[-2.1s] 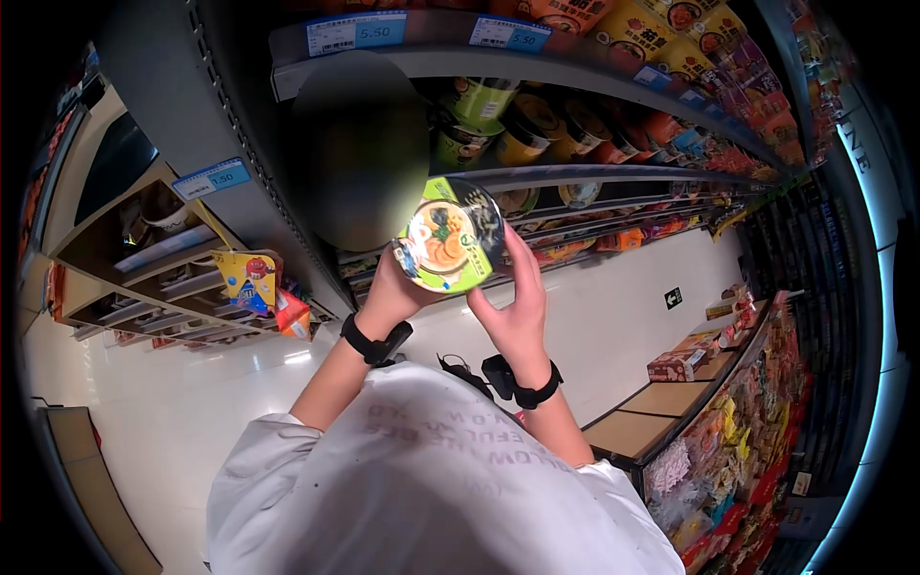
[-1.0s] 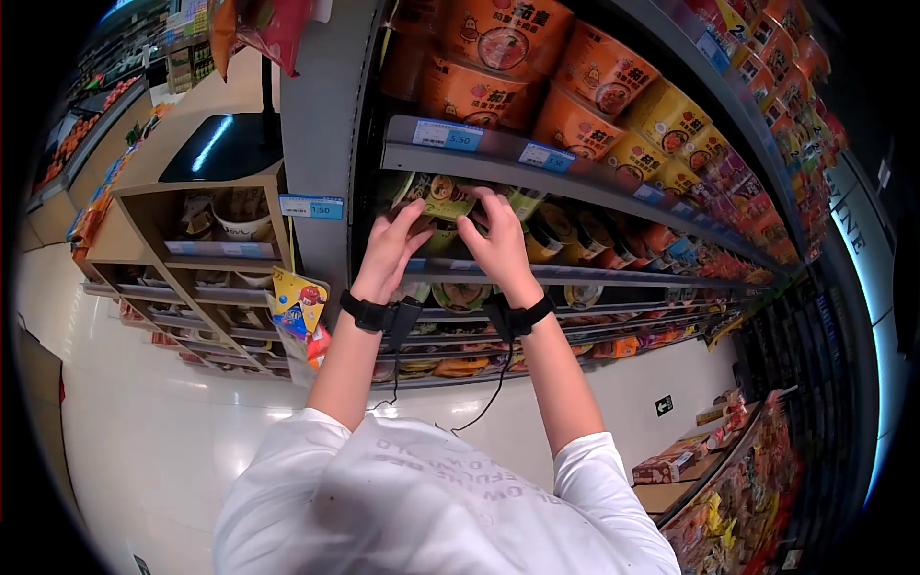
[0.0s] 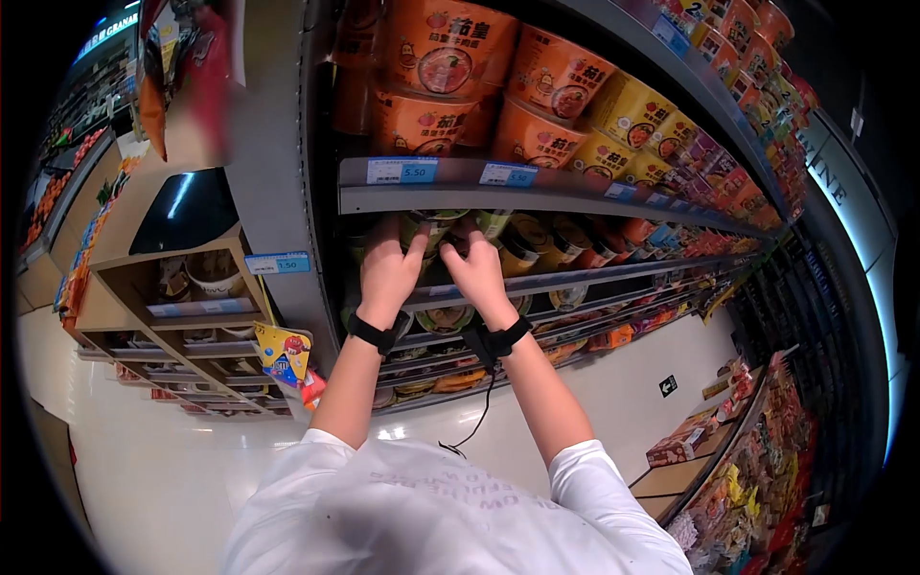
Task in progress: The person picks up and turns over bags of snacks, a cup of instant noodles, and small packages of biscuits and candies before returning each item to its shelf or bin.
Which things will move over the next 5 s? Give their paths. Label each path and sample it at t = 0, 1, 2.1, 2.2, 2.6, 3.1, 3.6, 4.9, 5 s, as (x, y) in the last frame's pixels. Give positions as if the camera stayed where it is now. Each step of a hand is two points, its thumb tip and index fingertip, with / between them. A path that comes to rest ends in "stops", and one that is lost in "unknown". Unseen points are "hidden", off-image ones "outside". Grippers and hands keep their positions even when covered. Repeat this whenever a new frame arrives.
clear snack pack with red label: hidden hidden hidden hidden hidden (733, 496) (724, 508) (779, 486) (777, 487)
left hand: (425, 227)/(403, 209) (401, 264)/(394, 243) (677, 441)/(675, 444) (682, 442)/(679, 444) (684, 395)/(681, 400) (738, 419)/(734, 424) (764, 444)/(760, 448) (767, 488)/(764, 496) (764, 489)/(761, 497)
right hand: (446, 240)/(457, 222) (545, 406)/(542, 397) (629, 547)/(630, 543) (632, 547)/(632, 543) (670, 517)/(668, 515) (712, 489)/(710, 489) (711, 510)/(715, 516) (764, 493)/(761, 497) (761, 496)/(757, 498)

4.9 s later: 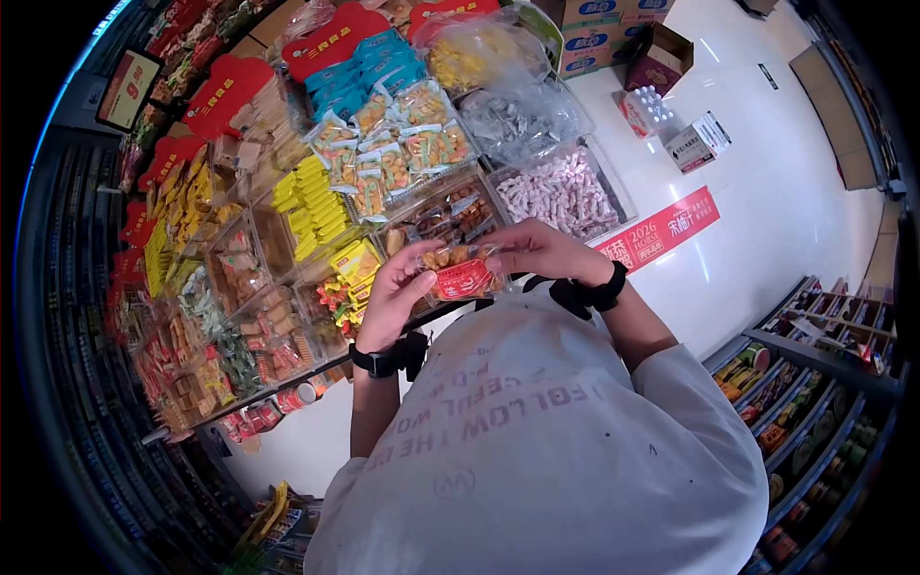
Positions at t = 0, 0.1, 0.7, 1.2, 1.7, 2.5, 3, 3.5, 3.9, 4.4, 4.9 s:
clear snack pack with red label: (463, 272) (464, 267) (485, 252) (467, 261) (437, 270) hidden hidden hidden hidden hidden hidden
yellow snack packet: (377, 314) (377, 314) (377, 314) (377, 314) (377, 314) (362, 324) (255, 411) (266, 476) (278, 503) (292, 468) (355, 355)
yellow snack packet: hidden hidden hidden hidden hidden (348, 330) (237, 415) (226, 456) (244, 500) (283, 472) (347, 355)
left hand: (434, 270)/(437, 241) (437, 269)/(440, 243) (386, 322)/(392, 309) (376, 356)/(382, 345) (324, 370)/(331, 360) (303, 374)/(309, 365) (253, 424)/(248, 395) (266, 485)/(248, 474) (278, 509)/(262, 502) (275, 466)/(279, 448) (328, 364)/(332, 350)
right hand: (488, 260)/(474, 249) (490, 251)/(478, 247) (492, 239)/(494, 236) (490, 255)/(482, 239) (451, 238)/(445, 223) (366, 330)/(362, 312) (249, 411)/(251, 394) (229, 442)/(228, 434) (246, 486)/(245, 479) (282, 469)/(276, 455) (362, 353)/(355, 329)

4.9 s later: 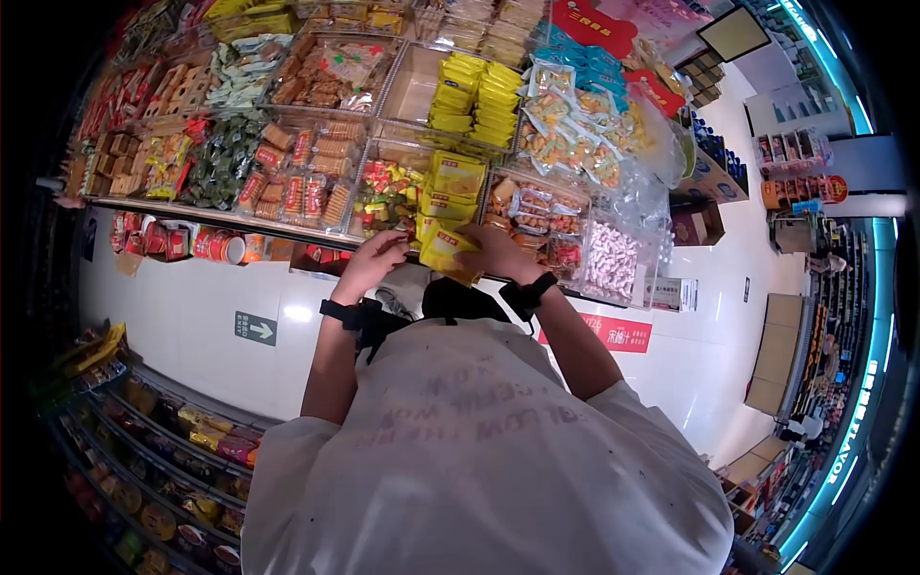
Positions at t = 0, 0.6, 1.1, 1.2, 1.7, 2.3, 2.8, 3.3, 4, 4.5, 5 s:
yellow snack packet: (447, 254) (433, 233) stops
yellow snack packet: (448, 249) (433, 230) stops
small green wrapped sweet: hidden hidden hidden hidden hidden hidden (217, 158) (219, 186) (293, 144) (288, 141) (189, 180)
left hand: (402, 242)/(407, 231) (409, 274)/(408, 266) (387, 296)/(388, 290) (379, 297)/(379, 291) (323, 256)/(326, 254) (214, 196)/(209, 182) (226, 175)/(229, 152) (223, 200)/(220, 164) (273, 148)/(277, 133) (274, 143)/(266, 138) (184, 185)/(182, 170)
right hand: (458, 258)/(455, 231) (436, 227)/(436, 215) (434, 224)/(425, 210) (436, 224)/(427, 213) (444, 224)/(440, 212) (340, 218)/(341, 212) (307, 248)/(306, 241) (242, 171)/(247, 150) (310, 136)/(303, 122) (304, 132)/(298, 125) (189, 190)/(200, 177)

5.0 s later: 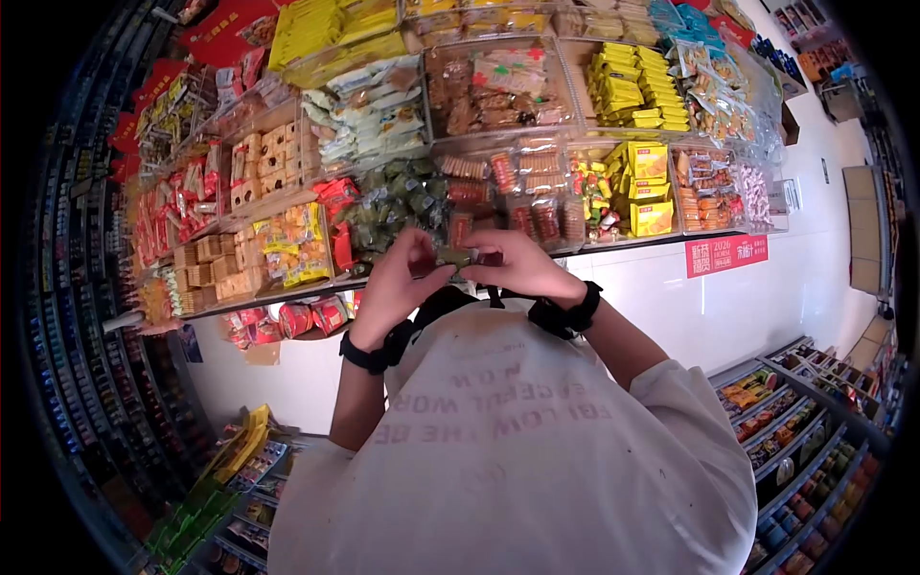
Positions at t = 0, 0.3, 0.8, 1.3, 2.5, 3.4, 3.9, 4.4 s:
small green wrapped sweet: (451, 259) (392, 260) (404, 223) hidden hidden hidden hidden hidden
clear pack of round biscuits: (461, 230) (461, 230) (461, 230) (470, 230) (449, 268) (411, 270) (444, 273) (476, 226)
left hand: (447, 267)/(428, 250) (391, 262)/(376, 251) (408, 220)/(399, 215) (386, 232)/(386, 228) (402, 282)/(408, 236) (367, 278)/(372, 244) (400, 268)/(405, 256) (468, 266)/(471, 233)
right hand: (468, 271)/(464, 249) (434, 285)/(432, 269) (464, 290)/(462, 284) (457, 239)/(471, 222) (440, 316)/(454, 282) (422, 280)/(423, 240) (461, 275)/(470, 270) (491, 219)/(507, 213)

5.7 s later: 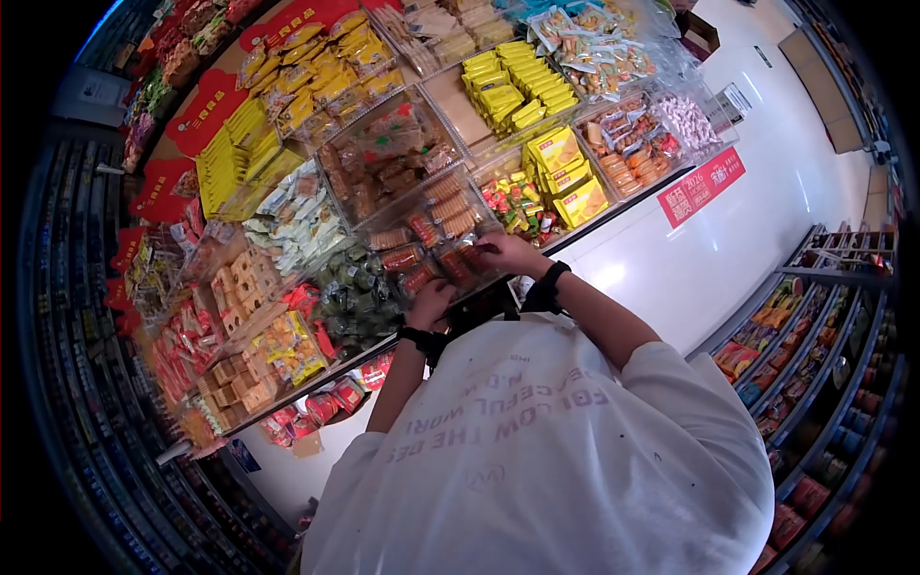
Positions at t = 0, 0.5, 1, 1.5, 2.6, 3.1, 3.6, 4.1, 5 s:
clear pack of round biscuits: (454, 267) (454, 272) (435, 264) (398, 276) (414, 319) (424, 300) stops
clear pack of round biscuits: (476, 257) (474, 258) (463, 252) (447, 248) (453, 290) (506, 258) (495, 256) (464, 253) (520, 230)
left hand: (453, 281)/(452, 280) (462, 279)/(463, 285) (446, 273)/(437, 269) (382, 293)/(378, 280) (392, 319)/(394, 312) (409, 303)/(394, 293) (429, 306)/(425, 271) (482, 288)/(472, 255) (485, 248)/(473, 227)
right hand: (482, 253)/(477, 242) (479, 245)/(477, 241) (470, 256)/(459, 241) (456, 243)/(450, 233) (465, 276)/(462, 278) (524, 246)/(520, 248) (498, 248)/(495, 243) (479, 243)/(470, 232) (539, 225)/(516, 208)

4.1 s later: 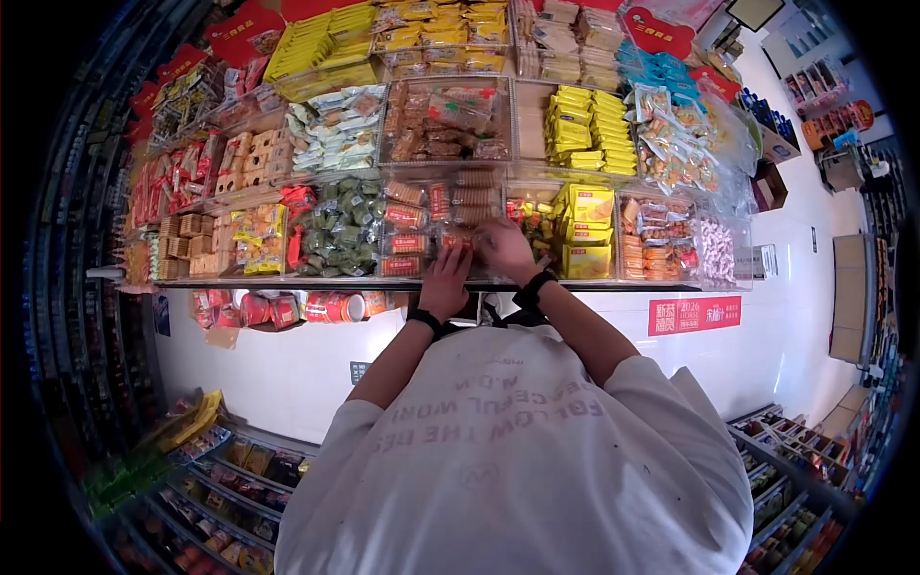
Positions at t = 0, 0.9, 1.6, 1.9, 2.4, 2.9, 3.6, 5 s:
clear pack of round biscuits: (463, 241) (526, 247) (487, 245) (477, 273) (456, 258) stops
left hand: (461, 281)/(469, 248) (485, 246)/(486, 222) (453, 248)/(450, 224) (445, 264)/(447, 258) (441, 278)/(431, 257) (462, 298)/(460, 261) (458, 294)/(454, 263) (441, 284)/(440, 266)
right hand: (482, 240)/(479, 226) (544, 252)/(532, 228) (548, 253)/(542, 217) (513, 264)/(502, 249) (469, 261)/(475, 253) (500, 216)/(499, 193) (505, 216)/(507, 190) (497, 224)/(504, 203)

